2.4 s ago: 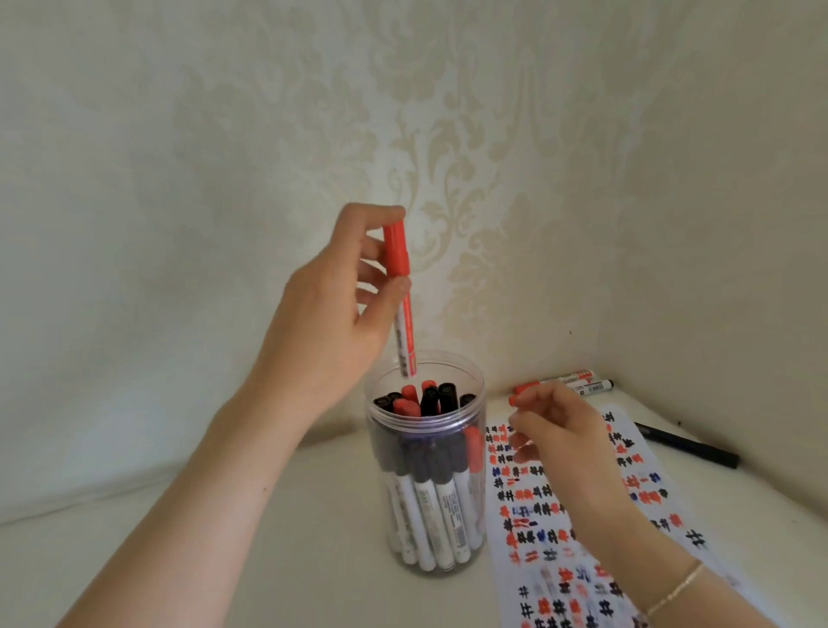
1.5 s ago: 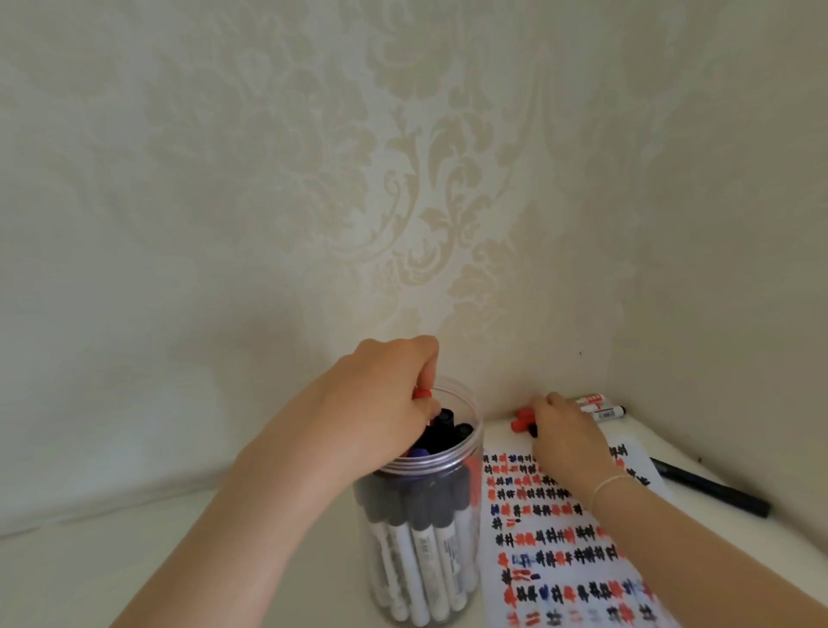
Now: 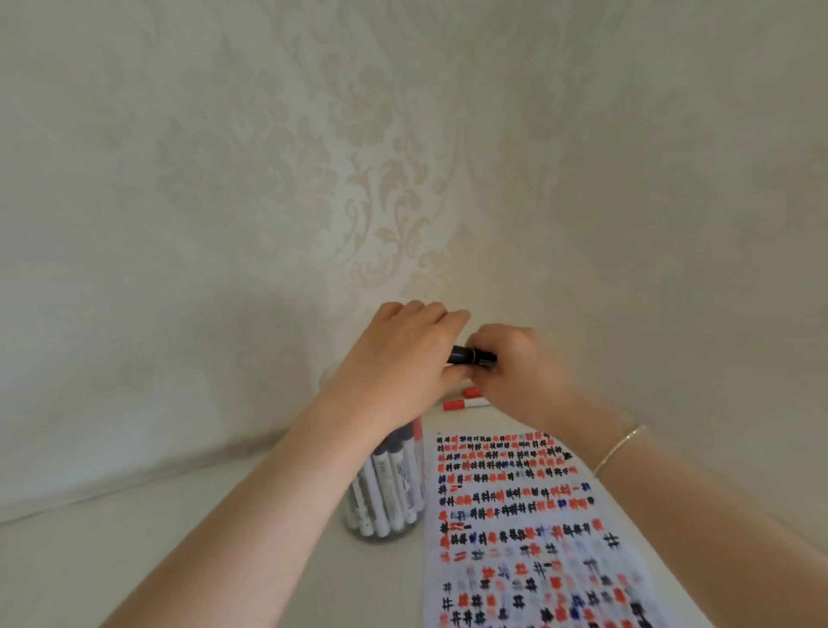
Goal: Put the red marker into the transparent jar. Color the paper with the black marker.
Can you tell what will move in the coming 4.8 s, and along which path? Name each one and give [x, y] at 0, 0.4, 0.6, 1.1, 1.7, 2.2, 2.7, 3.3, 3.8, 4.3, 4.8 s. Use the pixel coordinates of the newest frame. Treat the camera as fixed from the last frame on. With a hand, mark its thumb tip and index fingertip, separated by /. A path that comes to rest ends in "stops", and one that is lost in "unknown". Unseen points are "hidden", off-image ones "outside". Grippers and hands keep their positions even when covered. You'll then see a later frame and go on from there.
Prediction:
black marker with white barrel: [486, 359] [511, 383] [523, 394] [581, 364] [533, 567] [527, 584] [529, 583] [534, 582] [559, 550] [533, 520] [509, 507]
left hand: [482, 353]/[475, 305] [499, 392]/[470, 391] [525, 415]/[521, 433] [474, 451]/[464, 505] outside/[425, 600] outside/[425, 602] outside/[427, 603] outside/[429, 600] outside/[436, 614] [466, 571]/[473, 562] [476, 549]/[483, 543]
right hand: [478, 363]/[470, 371] [497, 387]/[493, 393] [460, 390]/[491, 431] [527, 376]/[550, 392] [467, 574]/[486, 599] [482, 601]/[504, 626] [487, 600]/[504, 626] [484, 596]/[504, 624] [482, 534]/[499, 551] [479, 496]/[488, 516] [473, 464]/[467, 505]

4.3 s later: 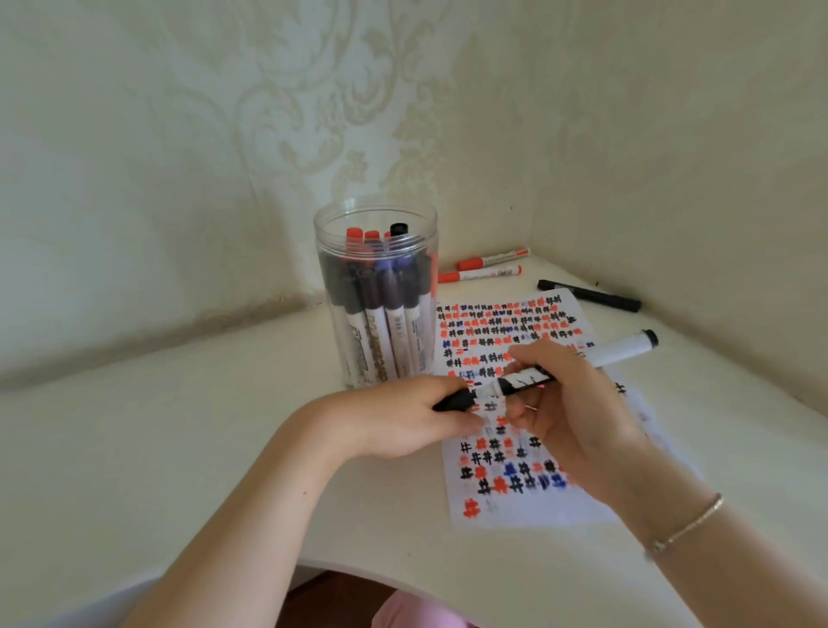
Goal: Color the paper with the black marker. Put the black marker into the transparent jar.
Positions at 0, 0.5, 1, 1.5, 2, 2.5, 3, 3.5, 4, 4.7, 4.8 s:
black marker with white barrel: [567, 366] [545, 354] [552, 306] [399, 59] [380, 149] [362, 128] [352, 122] [388, 167] [388, 217] [398, 219] [400, 220]
left hand: [495, 419]/[492, 413] [508, 396]/[509, 393] [481, 283]/[479, 346] [394, 27]/[371, 45] [380, 67]/[359, 90] [370, 50]/[351, 72] [358, 65]/[343, 69] [398, 118]/[383, 117] [416, 168]/[404, 202] [405, 221]/[393, 235] [401, 216]/[390, 237]
right hand: [505, 349]/[518, 366] [507, 313]/[502, 353] [504, 303]/[510, 314] [536, 182]/[515, 218] [394, 303]/[398, 216] [424, 206]/[400, 180] [393, 216]/[384, 231] [408, 220]/[390, 240] [411, 211]/[393, 213] [415, 201]/[397, 202] [413, 202]/[399, 208]

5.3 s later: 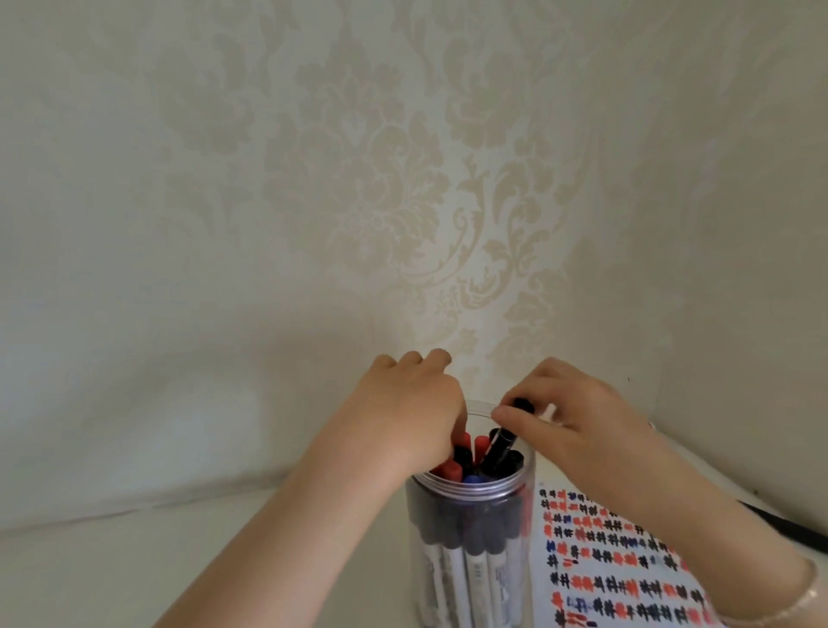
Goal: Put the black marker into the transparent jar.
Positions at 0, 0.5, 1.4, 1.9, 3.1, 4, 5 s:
black marker with white barrel: [499, 448] [484, 447] [482, 419] [476, 453] [471, 450] hidden hidden
left hand: [464, 432]/[468, 423] [448, 452]/[466, 457] [473, 479]/[472, 478] [471, 478]/[470, 462] [419, 430]/[459, 452] [471, 441]/[474, 415] [459, 533]/[483, 415]
right hand: [485, 406]/[482, 421] [474, 403]/[488, 390] [461, 348]/[465, 352] [462, 410]/[478, 399] [467, 431]/[471, 427] [468, 425]/[457, 426] [442, 426]/[433, 430]

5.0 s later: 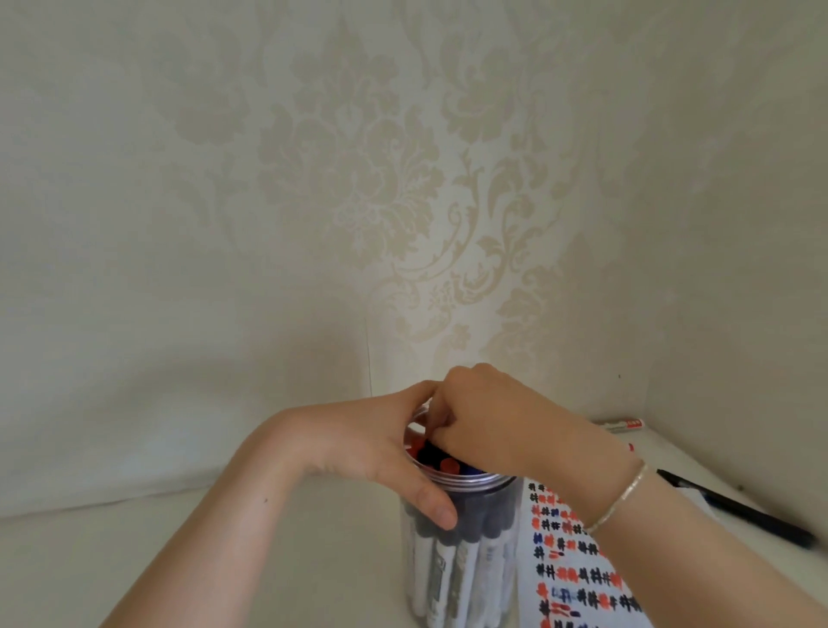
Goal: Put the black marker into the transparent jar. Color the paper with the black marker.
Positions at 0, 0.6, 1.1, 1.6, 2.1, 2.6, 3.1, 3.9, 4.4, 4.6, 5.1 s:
all-black marker: [735, 509] [735, 509] [741, 500] [724, 445] outside outside outside outside outside outside [746, 621]
left hand: [446, 523]/[473, 409] [794, 411]/[771, 346] [649, 454]/[649, 427] [698, 470]/[694, 488] [751, 597]/[693, 614] outside/[627, 624] outside/[624, 615] outside/[624, 613] outside/[622, 613] outside/[623, 616] [648, 609]/[626, 614]
right hand: [432, 419]/[424, 422] [677, 463]/[663, 451] [692, 479]/[672, 463] [668, 399]/[682, 409] [722, 457]/[767, 470] outside outside outside outside [682, 620]/outside [666, 553]/[678, 576]

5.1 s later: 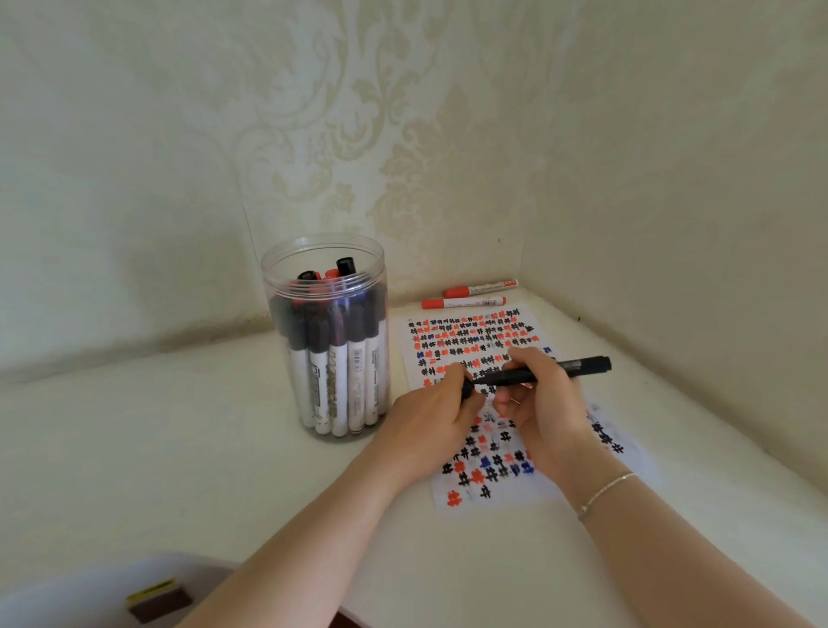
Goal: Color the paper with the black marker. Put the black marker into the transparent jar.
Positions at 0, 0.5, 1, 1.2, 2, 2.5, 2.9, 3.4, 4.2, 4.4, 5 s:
all-black marker: [541, 372] [523, 359] [500, 361] [491, 357] [348, 123] [332, 211] [345, 260] hidden hidden hidden hidden
white marker with red cap: [463, 302] [463, 302] [463, 302] [463, 302] [463, 302] [463, 302] [458, 302] [430, 253] [531, 322] [576, 345] [564, 356]
left hand: [488, 392]/[473, 399] [494, 395]/[477, 405] [493, 384]/[484, 388] [492, 385]/[478, 386] [329, 19]/[281, 24] [358, 154]/[341, 139] [358, 231]/[360, 252] [370, 225]/[372, 242] [516, 342]/[495, 357] [559, 367]/[551, 374] [521, 364]/[487, 408]
right hand: [504, 351]/[509, 363] [490, 346]/[504, 360] [477, 321]/[499, 347] [501, 310]/[506, 332] [369, 138]/[372, 148] [448, 306]/[443, 287] [443, 304]/[436, 295] [413, 245]/[412, 239] [536, 327]/[553, 308] [504, 345]/[532, 360] [497, 337]/[525, 377]

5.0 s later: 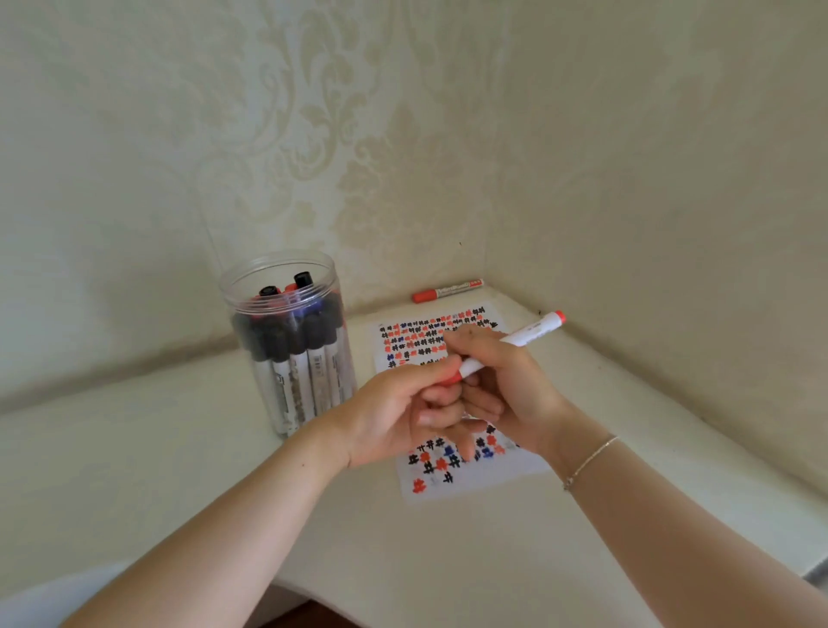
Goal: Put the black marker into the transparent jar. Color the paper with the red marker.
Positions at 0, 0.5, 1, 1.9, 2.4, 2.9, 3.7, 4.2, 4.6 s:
white marker with red cap: [502, 348] [486, 346] [473, 348] [459, 406] [455, 409] [447, 409] [477, 382] [449, 382] [439, 355]
left hand: [465, 359]/[434, 401] [473, 374]/[479, 409] [479, 371]/[466, 422] [436, 389]/[417, 411] [435, 389]/[417, 409] [434, 389]/[417, 409] [428, 394]/[444, 387] [442, 397]/[456, 398] [433, 342]/[440, 403]
right hand: [443, 336]/[469, 370] [446, 349]/[470, 372] [443, 365]/[472, 379] [446, 426]/[465, 436] [446, 430]/[466, 437] [443, 435]/[460, 443] [479, 377]/[477, 382] [459, 380]/[452, 393] [465, 357]/[450, 389]

